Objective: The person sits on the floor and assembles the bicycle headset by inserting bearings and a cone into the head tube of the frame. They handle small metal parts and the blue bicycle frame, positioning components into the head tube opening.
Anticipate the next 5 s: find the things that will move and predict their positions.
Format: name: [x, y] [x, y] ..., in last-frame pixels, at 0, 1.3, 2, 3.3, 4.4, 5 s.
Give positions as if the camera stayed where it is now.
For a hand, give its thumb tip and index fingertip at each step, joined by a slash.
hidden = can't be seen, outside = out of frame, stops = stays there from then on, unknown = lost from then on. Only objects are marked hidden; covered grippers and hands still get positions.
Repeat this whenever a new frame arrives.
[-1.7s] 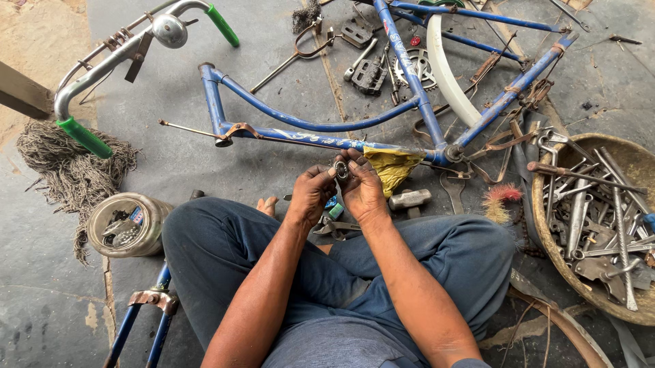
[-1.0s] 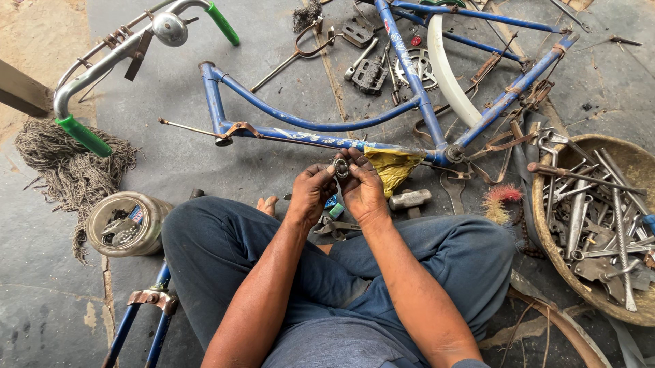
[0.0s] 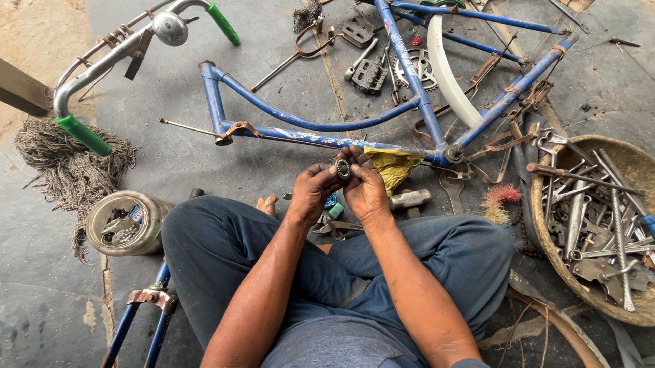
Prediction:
left hand: [332, 167]/[336, 168] [339, 171]/[342, 170] [343, 174]/[346, 172] [329, 164]/[333, 164] [328, 169]/[335, 166] [329, 170]/[335, 167]
right hand: [353, 169]/[353, 148] [360, 160]/[357, 149] [374, 154]/[359, 151] [349, 164]/[348, 147] [370, 161]/[355, 143] [359, 160]/[354, 146]

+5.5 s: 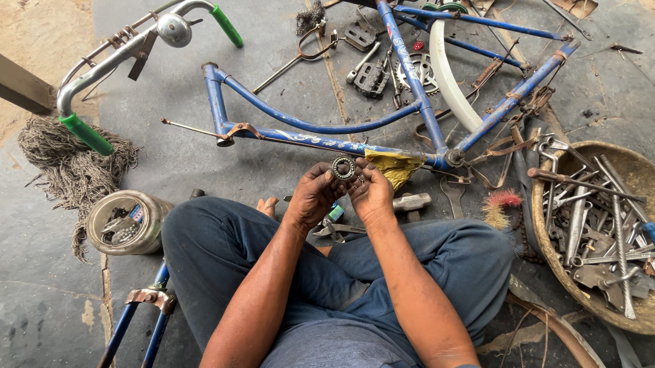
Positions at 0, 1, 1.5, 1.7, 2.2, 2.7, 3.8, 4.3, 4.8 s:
round steel bearing cup: [344, 169] [333, 158] [324, 157] [321, 154] [318, 159] [318, 159] [328, 161] stops
left hand: [330, 171]/[336, 169] [319, 161]/[327, 158] [310, 159]/[316, 157] [308, 156]/[313, 153] [305, 156]/[312, 156] [304, 155]/[312, 156] [316, 159]/[322, 162] [311, 158]/[321, 158] [310, 156]/[322, 158]
right hand: [367, 170]/[361, 162] [364, 158]/[355, 167] [355, 165]/[347, 169] [355, 163]/[348, 166] [344, 170]/[339, 173] [346, 164]/[339, 174] [341, 166]/[335, 177] [343, 164]/[336, 171] [328, 175]/[334, 145]

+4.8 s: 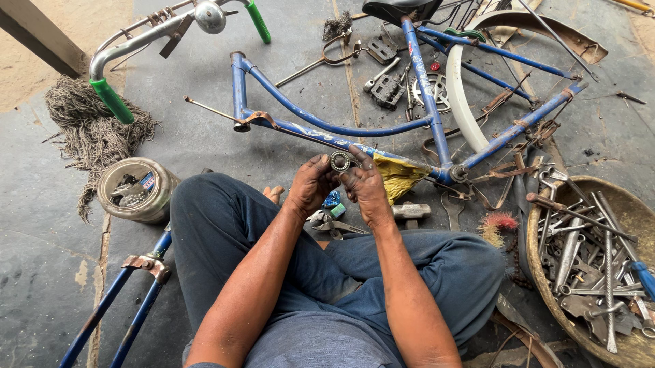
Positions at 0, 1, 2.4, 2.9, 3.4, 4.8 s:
round steel bearing cup: [340, 162] [319, 158] [304, 168] stops
small blue plastic packet: [333, 200] [333, 200] [333, 200] [343, 199] [346, 190] [355, 191]
left hand: [324, 156]/[335, 159] [308, 155]/[312, 157] [302, 167]/[290, 171] [331, 201]/[331, 195] [339, 201]/[335, 190] [353, 204]/[347, 187]
right hand: [340, 176]/[349, 149] [350, 173]/[356, 157] [377, 167]/[371, 170] [383, 164]/[370, 171] [381, 166]/[367, 173] [392, 171]/[360, 162]

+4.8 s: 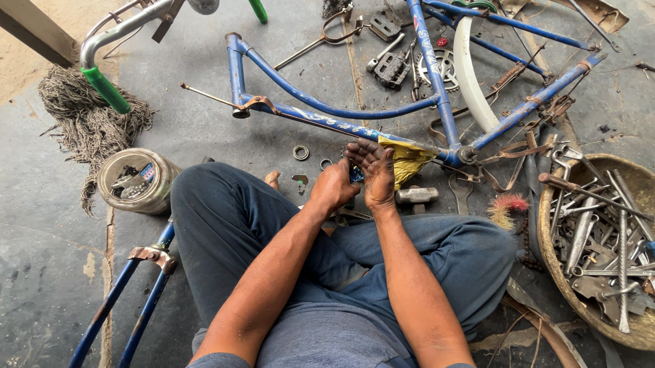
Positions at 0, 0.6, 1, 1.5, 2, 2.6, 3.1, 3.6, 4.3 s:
left hand: [354, 186]/[347, 169] [353, 185]/[350, 167] [354, 185]/[348, 168] [354, 184]/[348, 167] [360, 184]/[359, 166] [367, 179]/[360, 158] [356, 178]/[352, 158] [352, 175]/[344, 158] [351, 180]/[347, 162]
right hand: [394, 152]/[360, 143] [397, 151]/[359, 142] [390, 154]/[357, 144] [392, 145]/[376, 148] [374, 154]/[363, 157] [375, 155]/[360, 154] [363, 165]/[356, 154] [397, 149]/[368, 149] [391, 149]/[359, 142]

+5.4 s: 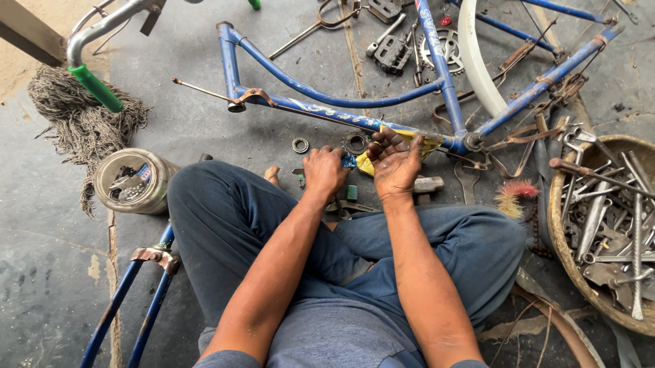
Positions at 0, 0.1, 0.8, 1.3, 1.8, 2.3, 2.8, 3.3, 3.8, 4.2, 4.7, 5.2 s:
left hand: [345, 170]/[341, 157] [346, 170]/[345, 158] [324, 133]/[320, 114] [277, 85]/[273, 78] [280, 76]/[279, 70] [284, 80]/[281, 76] [284, 79]/[281, 75] [284, 78]/[279, 72] [281, 81]/[280, 76] [285, 78]/[283, 72] [285, 84]/[282, 80] [285, 84]/[284, 80]
right hand: [423, 138]/[386, 131] [420, 137]/[383, 132] [353, 156]/[352, 154] [336, 179]/[335, 178] [332, 177]/[333, 177] [359, 167]/[364, 163] [357, 162]/[358, 159] [326, 144]/[328, 141] [301, 143]/[295, 122] [344, 144]/[342, 139] [352, 170]/[357, 166] [352, 168]/[358, 165]

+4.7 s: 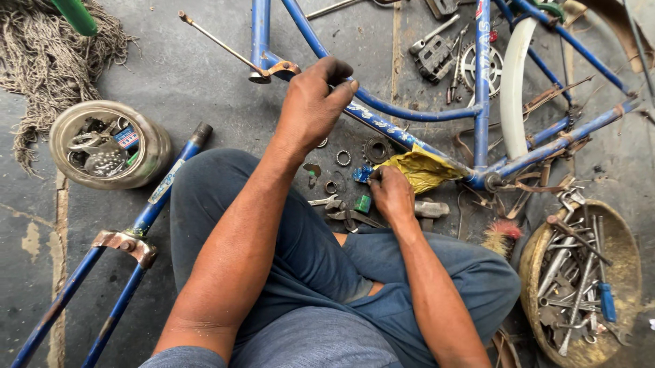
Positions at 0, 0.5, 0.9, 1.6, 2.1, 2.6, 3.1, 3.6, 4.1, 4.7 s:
small green box: [363, 203] [363, 203] [361, 204] [367, 174] [366, 167] [365, 161] [376, 162] [369, 167] [363, 158] [355, 147]
left hand: [353, 82]/[345, 71] [353, 82]/[346, 71] [355, 89]/[347, 79] [362, 95]/[354, 82] [358, 91]/[349, 78] [369, 142]/[353, 128] [363, 156]/[374, 149] [358, 165]/[364, 159] [347, 163]/[351, 158] [352, 151]/[354, 125]
right hand: [371, 181]/[376, 177] [374, 181]/[380, 178] [363, 197]/[370, 187] [365, 180]/[372, 162] [362, 174]/[364, 165] [362, 170]/[374, 157] [372, 173]/[388, 148] [358, 182]/[378, 152] [334, 189]/[363, 147] [357, 160]/[358, 139]

